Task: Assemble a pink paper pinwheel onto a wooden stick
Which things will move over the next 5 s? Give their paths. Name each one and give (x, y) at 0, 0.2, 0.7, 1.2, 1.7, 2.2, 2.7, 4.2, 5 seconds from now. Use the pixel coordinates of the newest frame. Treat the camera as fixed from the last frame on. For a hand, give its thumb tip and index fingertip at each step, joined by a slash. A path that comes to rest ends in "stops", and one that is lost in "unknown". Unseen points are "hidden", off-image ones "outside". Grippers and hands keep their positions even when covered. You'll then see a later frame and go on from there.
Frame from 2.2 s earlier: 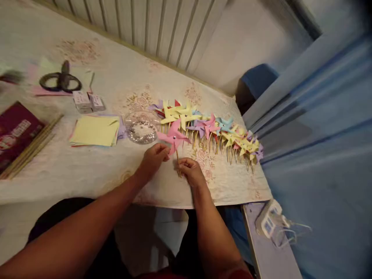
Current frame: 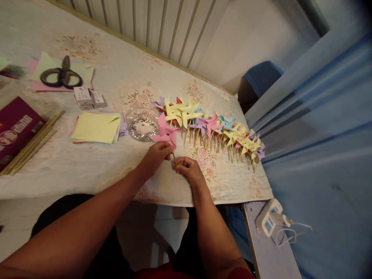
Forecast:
pink paper pinwheel on wooden stick: (167, 134) (164, 133) (164, 132) (169, 132) (173, 129) (172, 129) (173, 130) (168, 132) (167, 132)
left hand: (175, 148)/(172, 153) (174, 146)/(171, 151) (174, 146)/(171, 151) (175, 148)/(171, 148) (168, 140)/(163, 137) (164, 137)/(159, 132) (168, 140)/(164, 139) (173, 147)/(171, 151) (174, 147)/(171, 151)

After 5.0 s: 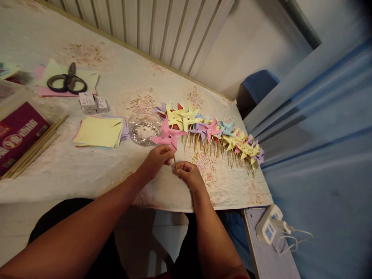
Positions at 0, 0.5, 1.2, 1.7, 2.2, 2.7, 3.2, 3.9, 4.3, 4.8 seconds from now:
pink paper pinwheel on wooden stick: (169, 137) (168, 136) (168, 135) (168, 134) (163, 127) (170, 129) (170, 129) stops
left hand: (175, 152)/(172, 156) (175, 151)/(171, 155) (177, 153)/(173, 156) (179, 159)/(175, 163) (177, 154)/(173, 158) (178, 155)/(174, 159) stops

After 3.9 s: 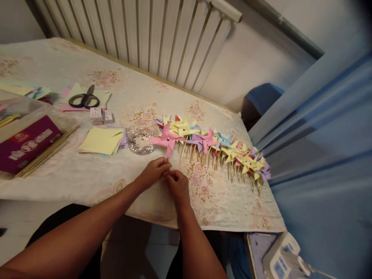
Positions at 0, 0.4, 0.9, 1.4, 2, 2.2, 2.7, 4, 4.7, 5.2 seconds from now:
pink paper pinwheel on wooden stick: (167, 139) (168, 139) (167, 139) (169, 140) (170, 139) (171, 139) (171, 139) (175, 140) (170, 140) (169, 141)
left hand: (172, 165)/(167, 170) (172, 164)/(167, 169) (171, 163)/(167, 167) (172, 164)/(169, 168) (171, 165)/(170, 168) (171, 165)/(171, 168) (171, 165)/(171, 168) (172, 167)/(169, 170) (149, 140)/(150, 147) (152, 144)/(151, 149)

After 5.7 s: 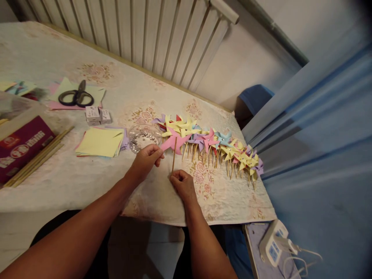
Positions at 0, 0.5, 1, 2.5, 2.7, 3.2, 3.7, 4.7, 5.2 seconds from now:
left hand: (164, 151)/(162, 156) (167, 154)/(165, 160) (170, 157)/(167, 163) (168, 156)/(164, 160) (169, 156)/(165, 160) (172, 158)/(168, 163) (160, 151)/(153, 144) (159, 147)/(156, 150) (162, 150)/(160, 155)

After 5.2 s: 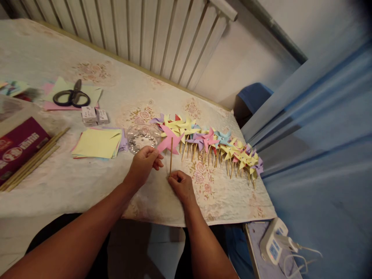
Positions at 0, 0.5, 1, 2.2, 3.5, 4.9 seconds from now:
left hand: (161, 151)/(159, 156) (166, 155)/(163, 160) (166, 156)/(164, 161) (168, 155)/(164, 156) (167, 153)/(166, 157) (174, 163)/(170, 163)

